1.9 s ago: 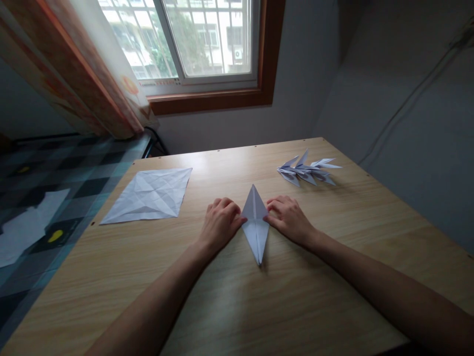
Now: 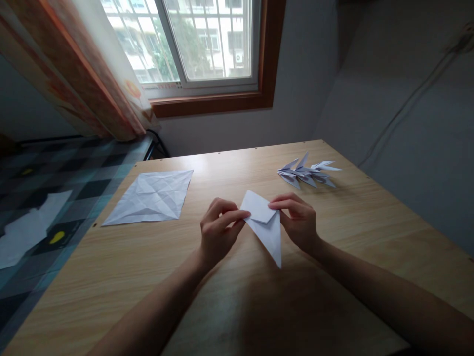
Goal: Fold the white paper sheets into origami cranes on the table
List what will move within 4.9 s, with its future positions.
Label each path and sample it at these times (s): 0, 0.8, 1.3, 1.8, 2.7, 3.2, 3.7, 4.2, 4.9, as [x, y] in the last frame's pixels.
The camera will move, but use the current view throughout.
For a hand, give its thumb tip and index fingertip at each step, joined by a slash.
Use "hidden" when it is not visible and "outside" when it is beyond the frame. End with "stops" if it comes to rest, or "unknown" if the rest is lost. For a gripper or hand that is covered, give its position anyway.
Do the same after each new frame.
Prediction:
white paper crane in progress: [263, 222] [257, 219] [256, 218] [256, 221] stops
left hand: [244, 215]/[248, 215] [249, 221]/[245, 221] [249, 222]/[243, 210] [244, 223]/[247, 226] [237, 233]/[256, 217] [253, 234]/[251, 208] [243, 230]/[246, 207] [247, 235]/[256, 235] [250, 228]/[248, 230]
right hand: [272, 210]/[268, 210] [265, 213]/[266, 214] [266, 214]/[264, 206] [271, 223]/[263, 223] [257, 230]/[249, 206] [252, 240]/[252, 210] [261, 242]/[262, 210] [261, 237]/[261, 236] [262, 225]/[265, 229]

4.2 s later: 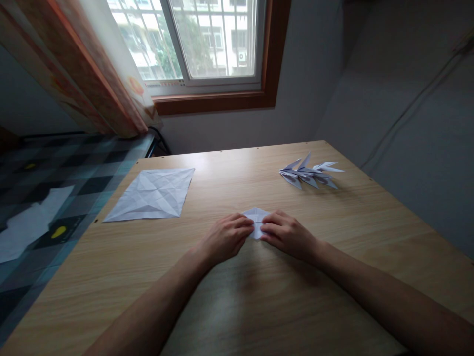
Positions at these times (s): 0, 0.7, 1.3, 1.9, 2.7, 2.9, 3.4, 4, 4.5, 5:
left hand: [247, 235]/[256, 234] [251, 228]/[248, 230] [256, 237]/[253, 234] [255, 239]/[258, 231] [255, 238]/[262, 231] [255, 239]/[262, 230] [254, 233]/[257, 230] [246, 224]/[250, 220] [253, 237]/[248, 238] [253, 233]/[244, 237]
right hand: [261, 237]/[262, 236] [263, 225]/[266, 229] [266, 231]/[267, 238] [267, 216]/[258, 212] [268, 215]/[261, 204] [265, 217]/[261, 207] [267, 223]/[267, 224] [261, 232]/[254, 235] [261, 235]/[264, 241] [261, 229]/[267, 235]

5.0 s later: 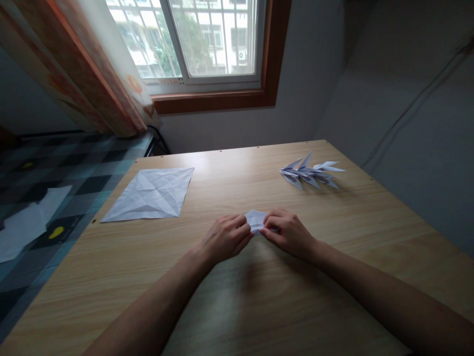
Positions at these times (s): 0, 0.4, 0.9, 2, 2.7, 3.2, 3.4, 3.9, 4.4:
white paper crane in progress: [256, 222] [256, 221] [260, 223] [257, 226] [258, 226] [254, 218] [252, 213] [251, 211] [248, 205]
left hand: [253, 234]/[244, 237] [251, 235]/[255, 234] [252, 239]/[256, 235] [257, 241]/[257, 233] [252, 232]/[254, 232] [246, 216]/[238, 213] [249, 213]/[238, 213] [251, 213]/[238, 208] [252, 214]/[249, 216]
right hand: [262, 230]/[267, 235] [263, 230]/[262, 236] [275, 232]/[277, 240] [263, 227]/[256, 229] [262, 223]/[252, 214] [255, 215]/[257, 214] [255, 212]/[257, 209] [256, 212]/[261, 208] [258, 216]/[255, 215]

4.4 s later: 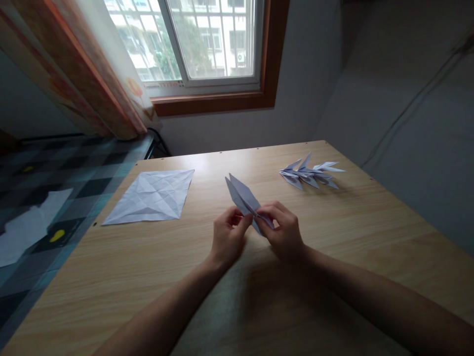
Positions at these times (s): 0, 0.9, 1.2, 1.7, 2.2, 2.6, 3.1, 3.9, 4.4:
white paper crane in progress: [249, 207] [244, 206] [246, 210] [253, 221] [254, 218] [254, 219] [257, 222] [255, 220] [257, 218]
left hand: [252, 216]/[250, 218] [257, 217]/[257, 217] [258, 217]/[257, 217] [259, 218]/[257, 218] [252, 213]/[245, 222] [249, 214]/[241, 213] [249, 226]/[251, 215] [254, 218]/[241, 219] [255, 217]/[253, 216]
right hand: [258, 217]/[255, 216] [261, 225]/[252, 225] [260, 216]/[260, 215] [256, 214]/[257, 216] [256, 212]/[259, 210] [262, 211]/[264, 206] [268, 219]/[261, 211] [258, 218]/[265, 206] [256, 221]/[259, 212]

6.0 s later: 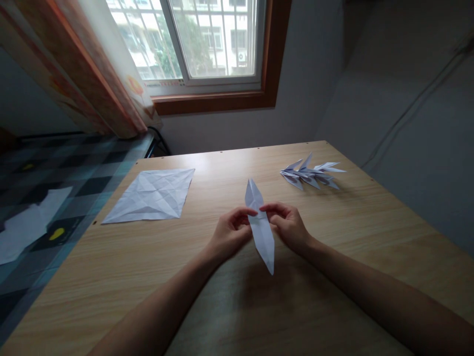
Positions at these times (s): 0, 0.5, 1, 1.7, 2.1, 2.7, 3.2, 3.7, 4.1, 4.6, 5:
white paper crane in progress: [258, 221] [255, 206] [256, 205] [259, 207] [259, 206] [253, 207] [256, 205] [253, 219] [258, 227] stops
left hand: [257, 228]/[256, 217] [256, 220]/[246, 213] [255, 217]/[248, 220] [258, 221]/[246, 214] [255, 219]/[247, 222] [262, 225]/[260, 217] [254, 219]/[247, 215] [249, 211]/[252, 218] [257, 217]/[256, 228] stops
right hand: [266, 219]/[261, 211] [259, 219]/[267, 210] [259, 221]/[266, 204] [258, 220]/[265, 220] [261, 216]/[266, 219] [254, 232]/[258, 222] [259, 221]/[268, 216] [262, 220]/[268, 212] [267, 220]/[271, 208] [266, 221]/[270, 215] [266, 219]/[268, 222]

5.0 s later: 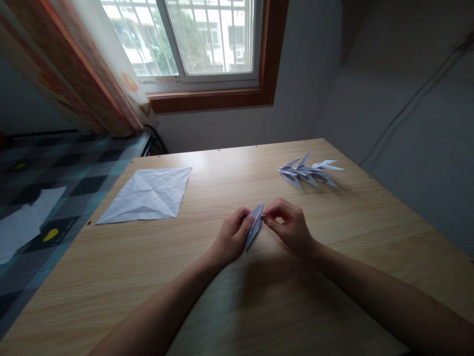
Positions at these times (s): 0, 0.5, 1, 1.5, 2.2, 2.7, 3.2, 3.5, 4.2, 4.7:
white paper crane in progress: [255, 226] [251, 230] [249, 229] [247, 225] [249, 228] [250, 229] [251, 232] [251, 239] [251, 240] [258, 226]
left hand: [256, 216]/[254, 225] [260, 222]/[253, 223] [257, 219]/[246, 221] [252, 214]/[241, 212] [250, 213]/[243, 215] [253, 214]/[244, 216] [256, 216]/[243, 216] [262, 225]/[247, 219] [260, 224]/[247, 219] [265, 230]/[252, 207]
right hand: [264, 218]/[266, 221] [261, 223]/[262, 224] [261, 219]/[261, 220] [257, 227]/[260, 215] [261, 228]/[260, 219] [259, 226]/[261, 229] [262, 227]/[263, 230] [264, 231]/[266, 233] [257, 225]/[261, 225] [265, 209]/[272, 205]

